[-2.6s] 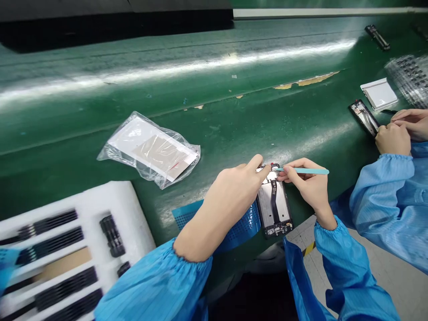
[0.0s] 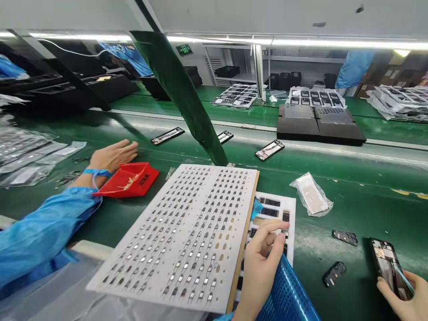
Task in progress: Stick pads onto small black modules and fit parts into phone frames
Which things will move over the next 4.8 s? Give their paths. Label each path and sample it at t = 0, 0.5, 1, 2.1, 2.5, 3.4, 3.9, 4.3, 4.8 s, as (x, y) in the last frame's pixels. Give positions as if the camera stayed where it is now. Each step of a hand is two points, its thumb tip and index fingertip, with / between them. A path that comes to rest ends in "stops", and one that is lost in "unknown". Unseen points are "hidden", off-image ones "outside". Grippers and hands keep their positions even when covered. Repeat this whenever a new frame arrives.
light blue tweezers: hidden hidden hidden (381, 230) outside outside (426, 275) (340, 264) (242, 253)
black phone frame with flex cable: hidden (355, 170) hidden (373, 170) stops
black phone frame with flex cable: (270, 150) (270, 150) (270, 150) (286, 148) (308, 153) (385, 280) (380, 284) stops
blue film sheet with black pads: (289, 294) (271, 278) (238, 238) (274, 217) stops
left hand: (283, 232)/(289, 228) (276, 237)/(281, 241) (235, 179)/(243, 183) (286, 153)/(282, 148) (298, 169)/(295, 153) (376, 285)/(376, 282) (347, 231)/(346, 225) (295, 250)/(295, 240) (220, 285)/(223, 273)

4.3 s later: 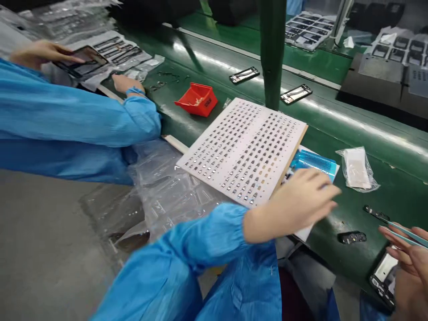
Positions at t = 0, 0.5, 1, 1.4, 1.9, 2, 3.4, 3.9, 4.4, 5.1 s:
light blue tweezers: (368, 233) (282, 185) (278, 181) (280, 185) (285, 194) (284, 195) (334, 221) (389, 251) outside outside
black phone frame with flex cable: (388, 275) (388, 275) (388, 275) (388, 275) (388, 275) (388, 275) (388, 275) (388, 275) (388, 275) (392, 265)
small black module: hidden hidden (256, 186) (258, 188) (262, 196) (260, 198) (323, 215) hidden hidden (406, 245)
left hand: (332, 203)/(332, 197) (256, 200)/(259, 194) (255, 198)/(255, 196) (244, 186)/(249, 180) (253, 192)/(256, 192) (254, 192)/(257, 193) (180, 206)/(183, 210) (179, 196)/(172, 193) (348, 225)/(370, 227) (386, 234)/(397, 239)

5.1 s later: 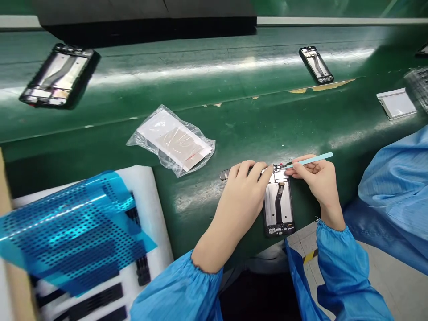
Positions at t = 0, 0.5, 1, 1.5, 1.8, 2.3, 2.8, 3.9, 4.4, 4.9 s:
light blue tweezers: (309, 160) (310, 159) (332, 171) (257, 157) (221, 129) (245, 122) (255, 113) hidden hidden (229, 139)
black phone frame with flex cable: (278, 202) (279, 202) (281, 203) (269, 209) stops
clear plastic bag with white sticker sheets: (173, 141) (173, 141) (173, 141) (173, 141) (166, 138) (180, 141) (176, 143) hidden hidden (187, 149)
left hand: (259, 180)/(271, 171) (263, 181)/(274, 168) (275, 182)/(282, 165) (186, 194)/(198, 176) (201, 184)/(206, 161) (206, 183)/(206, 164) (196, 184)/(205, 162) unknown
right hand: (290, 162)/(292, 163) (291, 161)/(292, 162) (313, 164)/(313, 162) (230, 172)/(239, 161) (203, 144)/(215, 137) (230, 130)/(233, 129) (238, 116)/(243, 117) unknown

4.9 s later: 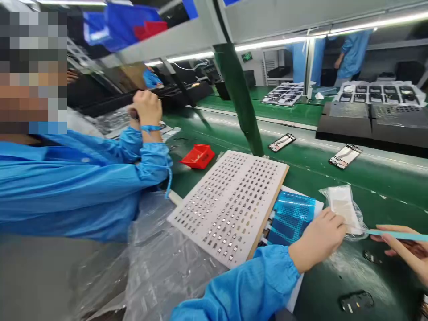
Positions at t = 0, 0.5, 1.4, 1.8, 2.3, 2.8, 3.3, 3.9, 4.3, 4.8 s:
light blue tweezers: (398, 235) (387, 228) (383, 228) (384, 227) (385, 230) (409, 242) (405, 238) (386, 236) stops
clear plastic bag with white sticker sheets: (344, 210) (340, 205) (340, 204) (340, 204) (340, 204) (340, 206) (340, 206) (340, 204) stops
right hand: (382, 234)/(377, 232) (366, 225)/(363, 225) (364, 225)/(363, 225) (364, 225)/(363, 224) (363, 228)/(362, 225) (388, 239)/(379, 232) (384, 231)/(378, 229) (365, 230)/(364, 229) stops

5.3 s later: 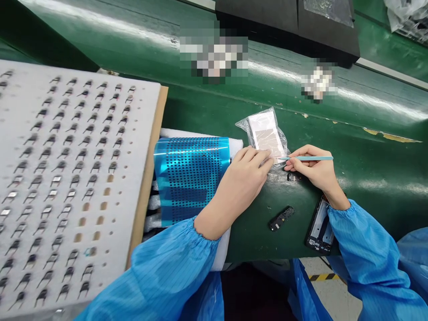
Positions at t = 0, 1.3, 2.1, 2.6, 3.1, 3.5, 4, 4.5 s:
light blue tweezers: (308, 159) (370, 208) (369, 214) (364, 214) (362, 217) (360, 215) (360, 217) (375, 220)
black phone frame with flex cable: (322, 226) (327, 220) (327, 221) (327, 221) (330, 221) (330, 221) (330, 223) (323, 204)
clear plastic bag with white sticker sheets: (265, 135) (289, 156) stops
left hand: (265, 167)/(272, 162) (324, 193)/(330, 192) (324, 193)/(331, 191) (324, 193)/(332, 191) (324, 193)/(333, 191) (324, 192)/(332, 191) (325, 194)/(331, 191) (316, 218)/(324, 186)
right hand: (288, 159)/(290, 159) (356, 198)/(349, 199) (354, 202)/(350, 202) (346, 203)/(345, 203) (345, 205)/(343, 206) (346, 205)/(343, 206) (346, 204)/(343, 206) (365, 209)/(364, 203)

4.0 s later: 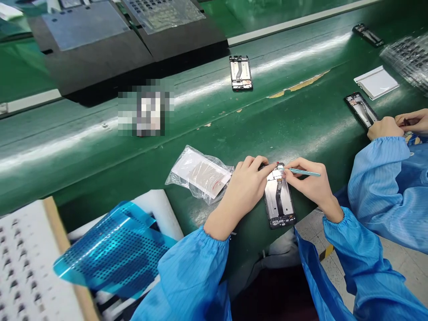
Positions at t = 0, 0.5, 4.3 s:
light blue tweezers: (302, 172) (317, 165) (341, 184)
black phone frame with flex cable: (279, 196) (277, 180) (297, 165)
left hand: (266, 173)/(275, 165) (284, 193)/(270, 164) (306, 182)/(312, 176)
right hand: (284, 170)/(285, 173) (302, 163)/(304, 156) (331, 168)/(333, 169)

